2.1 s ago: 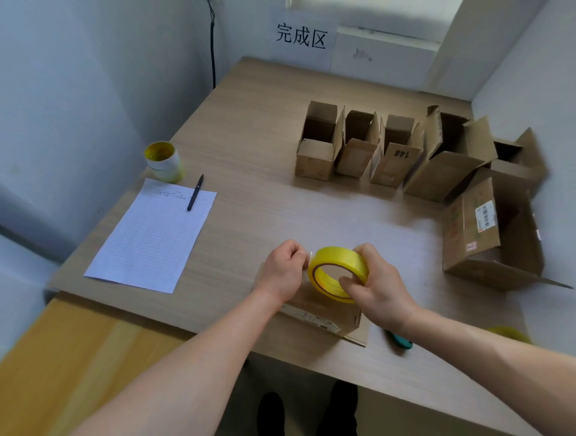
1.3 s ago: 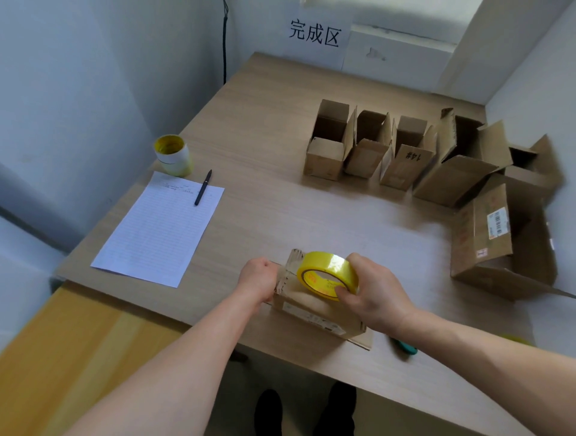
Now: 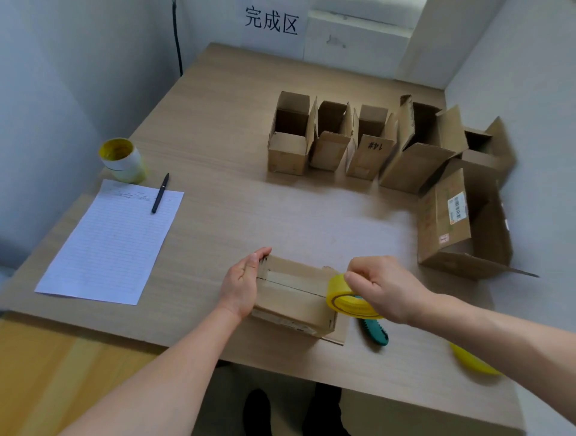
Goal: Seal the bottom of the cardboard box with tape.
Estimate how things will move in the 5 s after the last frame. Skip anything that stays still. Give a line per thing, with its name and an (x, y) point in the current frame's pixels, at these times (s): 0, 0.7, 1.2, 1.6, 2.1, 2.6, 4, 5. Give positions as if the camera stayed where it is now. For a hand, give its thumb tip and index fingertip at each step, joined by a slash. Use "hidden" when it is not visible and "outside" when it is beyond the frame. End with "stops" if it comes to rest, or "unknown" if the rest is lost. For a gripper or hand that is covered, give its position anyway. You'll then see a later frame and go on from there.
small cardboard box marked 10: (292, 297) (299, 294) (320, 269) (313, 259) stops
yellow tape roll: (354, 298) (362, 319) (352, 329) (352, 329) (343, 327) (337, 346) (342, 362) (335, 361)
green utility knife: (373, 327) (373, 327) (373, 327) (373, 327) (373, 327) (373, 327) (391, 320) (383, 315)
left hand: (256, 251)/(271, 248) (267, 251)/(278, 247) (308, 225)/(299, 219) (321, 260)/(328, 239) (338, 335)/(320, 321) (332, 320)/(330, 306) (321, 306)/(328, 311) (320, 309)/(326, 318)
right hand: (348, 274)/(360, 287) (347, 299)/(349, 288) (332, 302)/(324, 275) (332, 297)/(322, 265) (335, 292)/(321, 263) (341, 303)/(319, 266) (382, 324)/(374, 313) (389, 327)/(388, 314)

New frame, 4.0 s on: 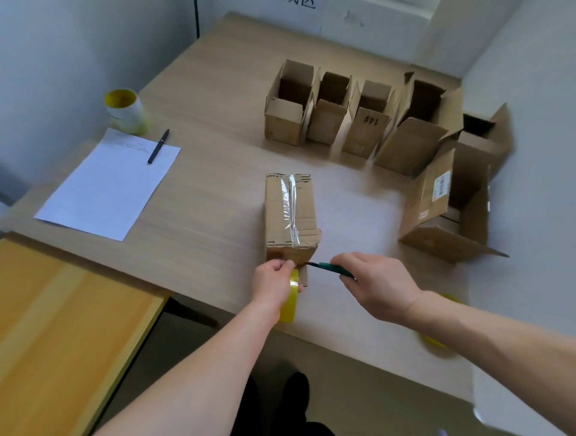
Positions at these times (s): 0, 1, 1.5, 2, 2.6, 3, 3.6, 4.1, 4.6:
yellow tape roll: (288, 295) (280, 292) (280, 295) (277, 311) (363, 261) (368, 247) (338, 226) (334, 228) (343, 241)
green utility knife: (347, 271) (349, 276) (340, 282) stops
left hand: (289, 259)/(296, 265) (287, 261)/(291, 270) (285, 261)/(290, 270) (293, 274)/(297, 277) (341, 225)/(356, 222) (342, 216)/(345, 195) (327, 203)/(323, 205) (277, 206)/(277, 218) (258, 235)/(258, 249)
right hand: (340, 275)/(334, 266) (354, 288)/(355, 277) (331, 265)/(336, 241) (300, 270)/(282, 235) (340, 234)/(332, 221) (344, 210)/(346, 217) (326, 199)/(325, 208) (325, 228)/(318, 193) (322, 244)/(317, 221)

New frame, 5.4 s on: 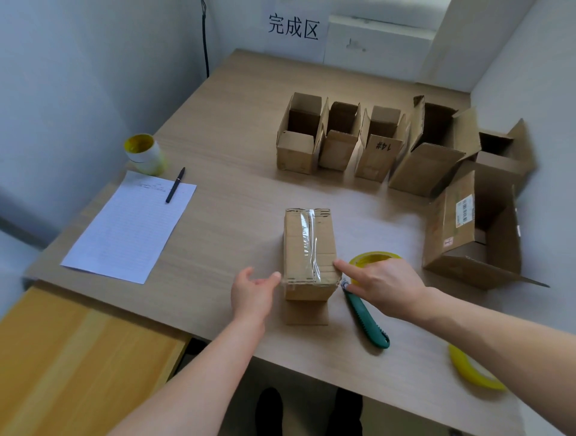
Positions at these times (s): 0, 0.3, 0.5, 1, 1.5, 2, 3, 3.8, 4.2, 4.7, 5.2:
small cardboard box marked 10: (310, 253) (310, 253) (311, 251) (299, 258) (303, 261) (305, 262) (305, 262) (305, 262) (305, 262) (305, 262) (299, 262)
yellow tape roll: (374, 268) (370, 265) (367, 271) (365, 270) (376, 247) (370, 242) (373, 243) (373, 242) (373, 243) (375, 248) (378, 269)
green utility knife: (365, 316) (365, 316) (365, 316) (365, 316) (365, 316) (365, 316) (395, 310) (385, 302) (382, 306) stops
left hand: (278, 271)/(257, 266) (335, 297)/(333, 249) (332, 286)/(335, 246) (345, 286)/(329, 272) (361, 262)/(360, 240) (357, 260)/(359, 252) (364, 257)/(364, 247) (367, 257)/(366, 247) (365, 257)/(364, 248) (368, 262)/(369, 251) (345, 293)/(353, 245)
right hand: (344, 278)/(333, 253) (343, 286)/(332, 256) (343, 288)/(333, 251) (376, 280)/(360, 271) (364, 259)/(370, 254) (384, 276)/(396, 268) (407, 326)/(407, 309) (394, 316)/(392, 305) (388, 303)/(390, 300) (360, 262)/(356, 232) (368, 267)/(358, 269)

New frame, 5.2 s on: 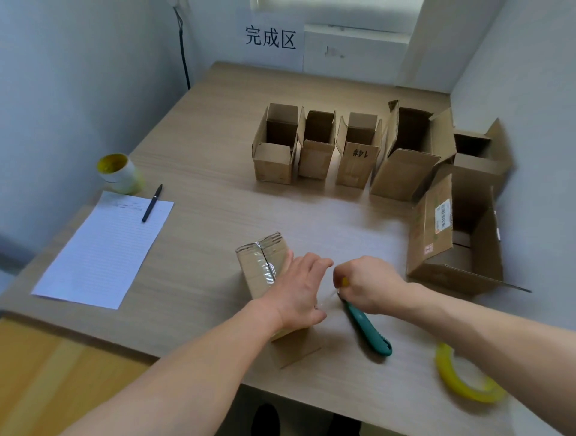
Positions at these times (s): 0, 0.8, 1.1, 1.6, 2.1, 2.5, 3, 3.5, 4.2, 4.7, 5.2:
small cardboard box marked 10: (270, 281) (277, 285) (279, 285) (291, 285) (288, 281) (264, 257) (273, 241) stops
yellow tape roll: (356, 282) (368, 245) (364, 241) (357, 236) (356, 237) (353, 241) (340, 245) (333, 255) (358, 248) (339, 235) (333, 234)
left hand: (323, 309)/(329, 258) (318, 305)/(344, 272) (336, 316)/(339, 269) (310, 315)/(317, 272) (310, 303)/(302, 263) (260, 268)/(272, 251) (286, 277)/(292, 241) (308, 270)/(303, 264) (281, 262)/(279, 273) (269, 269)/(268, 281) (271, 269)/(262, 269)
right hand: (344, 282)/(335, 283) (360, 244)/(359, 246) (356, 240)/(356, 241) (349, 238)/(348, 238) (349, 237)/(348, 239) (344, 241)/(343, 243) (331, 245)/(327, 248) (321, 257)/(318, 259) (334, 259)/(322, 240) (312, 251)/(307, 235) (309, 251)/(303, 239)

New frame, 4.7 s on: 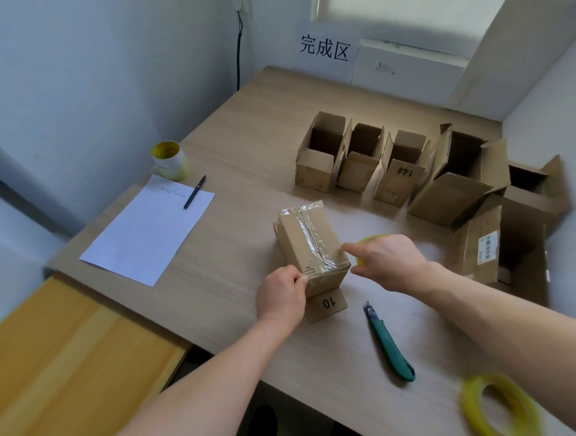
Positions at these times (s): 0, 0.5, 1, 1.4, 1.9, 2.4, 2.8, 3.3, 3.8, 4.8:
small cardboard box marked 10: (311, 246) (311, 246) (313, 244) (313, 252) (311, 256) stops
yellow tape roll: (377, 250) (370, 248) (367, 245) (367, 274) (380, 247) (384, 247) stops
green utility knife: (389, 343) (389, 343) (389, 343) (389, 343) (389, 343) (389, 343) (389, 343) (395, 339) (399, 318) (395, 339)
left hand: (303, 273)/(300, 284) (304, 273)/(294, 271) (330, 276)/(331, 236) (321, 287)/(337, 241) (352, 293)/(335, 261) (362, 277)/(369, 265) (366, 278)/(370, 267) (363, 274)/(365, 264) (362, 274)/(365, 262) (368, 277)/(367, 264)
right hand: (348, 261)/(343, 245) (344, 262)/(339, 249) (345, 274)/(337, 249) (366, 286)/(346, 257) (367, 265)/(371, 259) (373, 270)/(374, 259) (405, 295)/(407, 287) (395, 363)/(388, 349) (401, 325)/(392, 310) (386, 318)/(388, 314)

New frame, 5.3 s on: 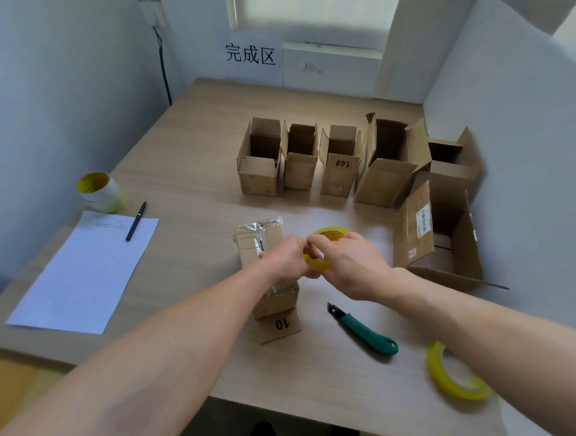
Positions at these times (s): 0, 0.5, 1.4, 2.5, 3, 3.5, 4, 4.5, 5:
yellow tape roll: (328, 248) (325, 269) (361, 309) (356, 313) stops
left hand: (322, 279)/(326, 266) (298, 277)/(302, 264) (291, 283)/(304, 270) (266, 278)/(242, 255) (274, 291)/(263, 262) (258, 260)/(235, 240) (266, 240)/(250, 222) (266, 240)/(246, 228) (266, 231)/(262, 216)
right hand: (319, 263)/(311, 240) (317, 268)/(310, 273) (338, 303)/(341, 303) (268, 289)/(286, 254) (271, 298)/(276, 265) (282, 260)/(287, 229) (271, 235)/(280, 225) (274, 238)/(284, 234) (270, 237)/(280, 217)

